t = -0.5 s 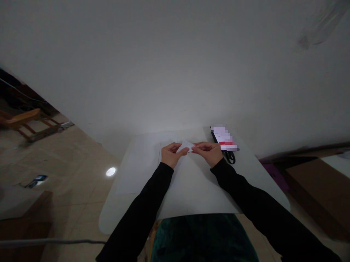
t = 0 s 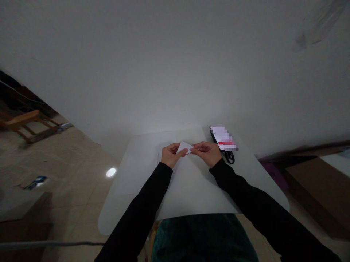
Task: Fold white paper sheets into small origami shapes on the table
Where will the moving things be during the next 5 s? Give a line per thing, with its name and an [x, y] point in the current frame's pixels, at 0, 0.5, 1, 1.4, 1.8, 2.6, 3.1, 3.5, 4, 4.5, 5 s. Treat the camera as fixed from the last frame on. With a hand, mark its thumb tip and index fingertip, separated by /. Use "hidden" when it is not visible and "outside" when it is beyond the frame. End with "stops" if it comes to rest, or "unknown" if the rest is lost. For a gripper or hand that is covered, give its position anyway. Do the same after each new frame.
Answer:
left hand: [188, 151]/[184, 144] [185, 149]/[183, 146] [187, 150]/[185, 148] [190, 155]/[188, 150] [188, 154]/[187, 145] [185, 148]/[181, 143] [180, 145]/[180, 142] [180, 149]/[181, 147] [180, 149]/[180, 147] [182, 148]/[183, 142] [182, 145]/[181, 140]
right hand: [191, 150]/[193, 148] [193, 148]/[193, 149] [190, 151]/[195, 156] [189, 154]/[197, 164] [190, 154]/[193, 161] [192, 150]/[194, 157] [195, 150]/[195, 153] [197, 151]/[195, 150] [196, 151]/[195, 151] [193, 151]/[193, 156] [193, 149]/[193, 156]

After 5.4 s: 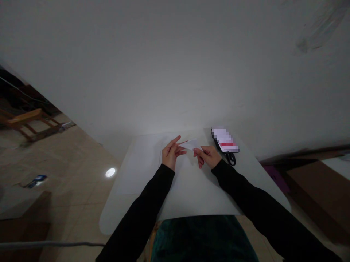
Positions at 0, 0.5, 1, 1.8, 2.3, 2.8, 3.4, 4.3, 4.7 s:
small folded white paper: [190, 145] [192, 144] [193, 147] [192, 151] [189, 153] [192, 144] [192, 145] [192, 146] [194, 149]
left hand: [178, 142]/[179, 137] [183, 146]/[181, 144] [182, 143]/[182, 140] [182, 147]/[181, 145] [180, 151]/[180, 150] [186, 149]/[183, 144] [186, 148]/[183, 149] [184, 145]/[184, 146] [184, 145]/[185, 147]
right hand: [196, 149]/[195, 157] [197, 148]/[197, 155] [201, 150]/[196, 148] [200, 150]/[196, 147] [197, 154]/[193, 151] [196, 148]/[194, 153] [200, 145]/[196, 153] [195, 152]/[194, 158] [197, 148]/[198, 153]

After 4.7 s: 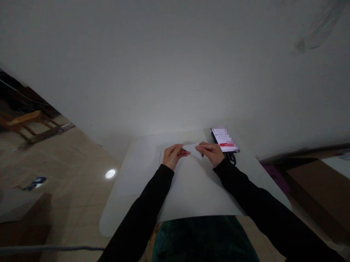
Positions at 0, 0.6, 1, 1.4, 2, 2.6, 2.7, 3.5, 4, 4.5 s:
small folded white paper: [194, 149] [188, 157] [188, 157] [187, 157] [189, 152] [195, 148] [196, 146] [187, 152] [186, 155] [183, 152]
left hand: [183, 145]/[185, 148] [183, 146]/[186, 148] [184, 148]/[182, 159] [184, 148]/[181, 158] [187, 149]/[186, 158] [190, 149]/[190, 154] [190, 149]/[190, 150] [184, 145]/[184, 151] [185, 156]/[180, 162] [180, 149]/[182, 153]
right hand: [197, 148]/[198, 154] [190, 161]/[195, 162] [189, 161]/[192, 164] [186, 161]/[189, 167] [191, 154]/[192, 164] [198, 147]/[199, 156] [199, 146]/[199, 154] [188, 156]/[190, 163] [186, 158]/[190, 161] [183, 153]/[189, 157]

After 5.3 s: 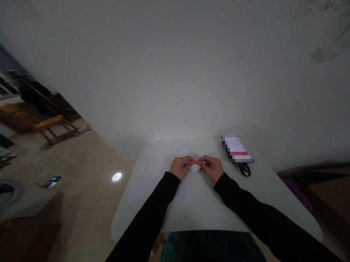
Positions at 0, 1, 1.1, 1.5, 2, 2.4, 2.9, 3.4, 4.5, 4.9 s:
small folded white paper: [194, 167] [197, 156] [197, 157] [197, 159] [198, 160] stops
left hand: [195, 162]/[196, 162] [193, 155]/[196, 165] [194, 156]/[194, 165] [194, 157]/[192, 166] [193, 156]/[192, 165] [195, 158]/[197, 164] [204, 166]/[203, 155] [203, 166]/[201, 153] [197, 161]/[200, 151] [197, 159]/[200, 153]
right hand: [196, 161]/[197, 163] [202, 157]/[202, 158] [200, 158]/[200, 160] [199, 160]/[198, 164] [202, 157]/[196, 162] [198, 162]/[197, 164] [201, 165]/[204, 169] [201, 163]/[202, 166] [202, 162]/[200, 156] [203, 163]/[198, 157]

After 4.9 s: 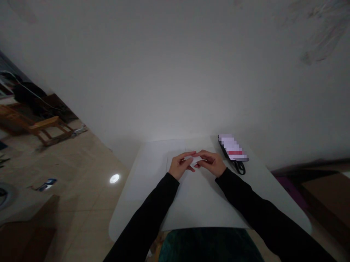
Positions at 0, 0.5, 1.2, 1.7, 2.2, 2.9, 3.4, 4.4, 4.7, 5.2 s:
left hand: [193, 159]/[196, 153] [198, 165]/[191, 148] [193, 160]/[191, 157] [196, 162]/[194, 161] [198, 164]/[197, 164] [194, 161]/[195, 159] [194, 162]/[193, 160] [194, 161]/[193, 161] [191, 162]/[190, 161] [191, 167]/[193, 166]
right hand: [198, 162]/[194, 157] [197, 159]/[196, 155] [197, 159]/[197, 160] [197, 160]/[196, 160] [199, 158]/[198, 159] [198, 158]/[198, 159] [196, 161]/[195, 160] [200, 160]/[199, 161] [197, 166]/[195, 165] [195, 166]/[192, 168]

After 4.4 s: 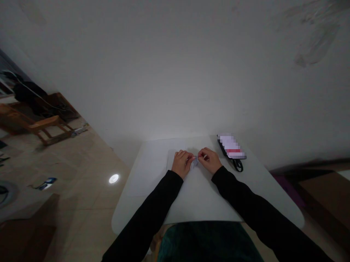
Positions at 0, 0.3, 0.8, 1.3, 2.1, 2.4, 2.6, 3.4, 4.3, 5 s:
left hand: [194, 158]/[193, 159] [191, 160]/[190, 159] [191, 165]/[192, 163] [192, 164]/[192, 163] [191, 162]/[192, 162] [191, 164]/[193, 158] [189, 163]/[190, 159] [186, 163]/[189, 158] [188, 162]/[187, 158] [190, 163]/[190, 160]
right hand: [199, 157]/[198, 158] [196, 163]/[194, 162] [194, 163]/[192, 165] [195, 162]/[193, 164] [195, 163]/[195, 164] [196, 158]/[196, 161] [192, 159]/[190, 160] stops

